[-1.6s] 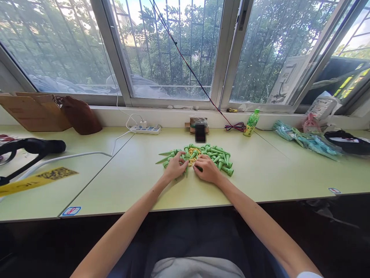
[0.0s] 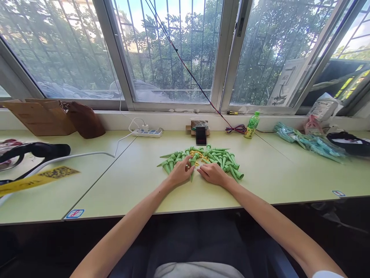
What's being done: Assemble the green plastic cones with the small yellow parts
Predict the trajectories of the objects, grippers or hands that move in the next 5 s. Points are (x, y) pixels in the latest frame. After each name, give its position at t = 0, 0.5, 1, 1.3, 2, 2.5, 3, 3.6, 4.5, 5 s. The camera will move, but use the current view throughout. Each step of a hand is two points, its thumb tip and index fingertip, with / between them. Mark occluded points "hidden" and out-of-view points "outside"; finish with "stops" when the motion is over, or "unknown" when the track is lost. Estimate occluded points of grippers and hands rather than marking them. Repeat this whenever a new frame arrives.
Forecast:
left hand: (194, 166)/(195, 159) (195, 167)/(194, 161) (194, 168)/(192, 168) (190, 160)/(189, 162) (190, 162)/(189, 165) stops
right hand: (198, 170)/(203, 174) (202, 164)/(205, 171) (202, 165)/(202, 169) (206, 161)/(204, 165) (197, 162)/(191, 159) (195, 162)/(192, 164) (195, 162)/(193, 166) (195, 161)/(195, 166) (196, 163)/(193, 164) (196, 165)/(193, 162)

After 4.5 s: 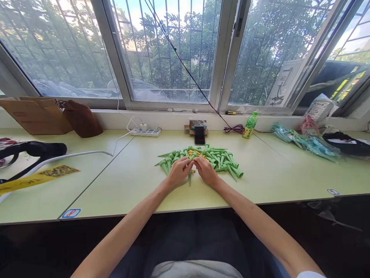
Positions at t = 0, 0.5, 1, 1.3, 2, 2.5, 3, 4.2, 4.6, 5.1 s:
green plastic cone: (190, 175) (190, 174) (189, 174) (189, 175) (187, 173) (189, 171) (190, 170) (189, 166) stops
left hand: (192, 163)/(191, 169) (191, 161)/(190, 167) (191, 162)/(192, 165) (191, 165)/(193, 164) (190, 161)/(193, 161) stops
right hand: (195, 162)/(192, 164) (194, 165)/(191, 162) (198, 160)/(196, 162) (199, 159)/(196, 160) (200, 159)/(199, 161) (200, 159)/(198, 163) (197, 161)/(195, 161) stops

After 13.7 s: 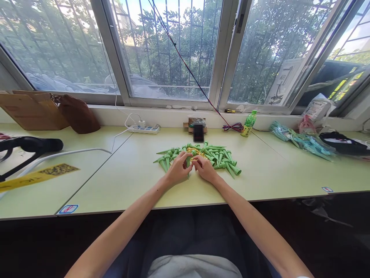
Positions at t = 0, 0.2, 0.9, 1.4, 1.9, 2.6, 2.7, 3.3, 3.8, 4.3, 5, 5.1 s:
green plastic cone: (188, 163) (188, 163) (189, 163) (190, 165) (187, 158) (190, 159) (187, 156) (173, 147) (160, 147) (166, 148) (169, 148) (169, 149)
left hand: (192, 164)/(193, 159) (192, 164)/(194, 158) (192, 165)/(194, 159) (189, 157)/(190, 155) (189, 160)/(188, 155) (193, 163)/(191, 164) (191, 159)/(187, 163) (176, 149)/(174, 154) (165, 151)/(163, 154) (172, 150)/(169, 154) (172, 153)/(170, 156) (174, 155)/(172, 159)
right hand: (193, 161)/(192, 162) (193, 161)/(193, 165) (193, 159)/(196, 167) (196, 158)/(195, 153) (194, 161)/(192, 159) (197, 157)/(198, 154) (199, 155)/(200, 154) (199, 155)/(197, 161) (199, 155)/(198, 162) (198, 156)/(198, 164) stops

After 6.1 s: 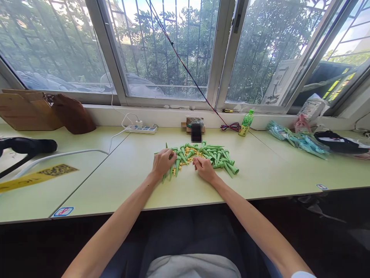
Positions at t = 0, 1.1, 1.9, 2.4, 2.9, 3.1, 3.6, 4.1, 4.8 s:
green plastic cone: (171, 171) (193, 170) (193, 157) (188, 154) stops
left hand: (175, 153)/(172, 159) (190, 153)/(189, 159) (197, 158)/(196, 152) (189, 155)/(188, 148) (192, 156)/(191, 147) stops
right hand: (194, 158)/(194, 167) (192, 161)/(193, 157) (199, 154)/(197, 153) (193, 157)/(191, 156) (193, 158)/(192, 161) (193, 160)/(191, 163) (194, 159)/(191, 163) (198, 156)/(192, 150) (196, 154)/(197, 154)

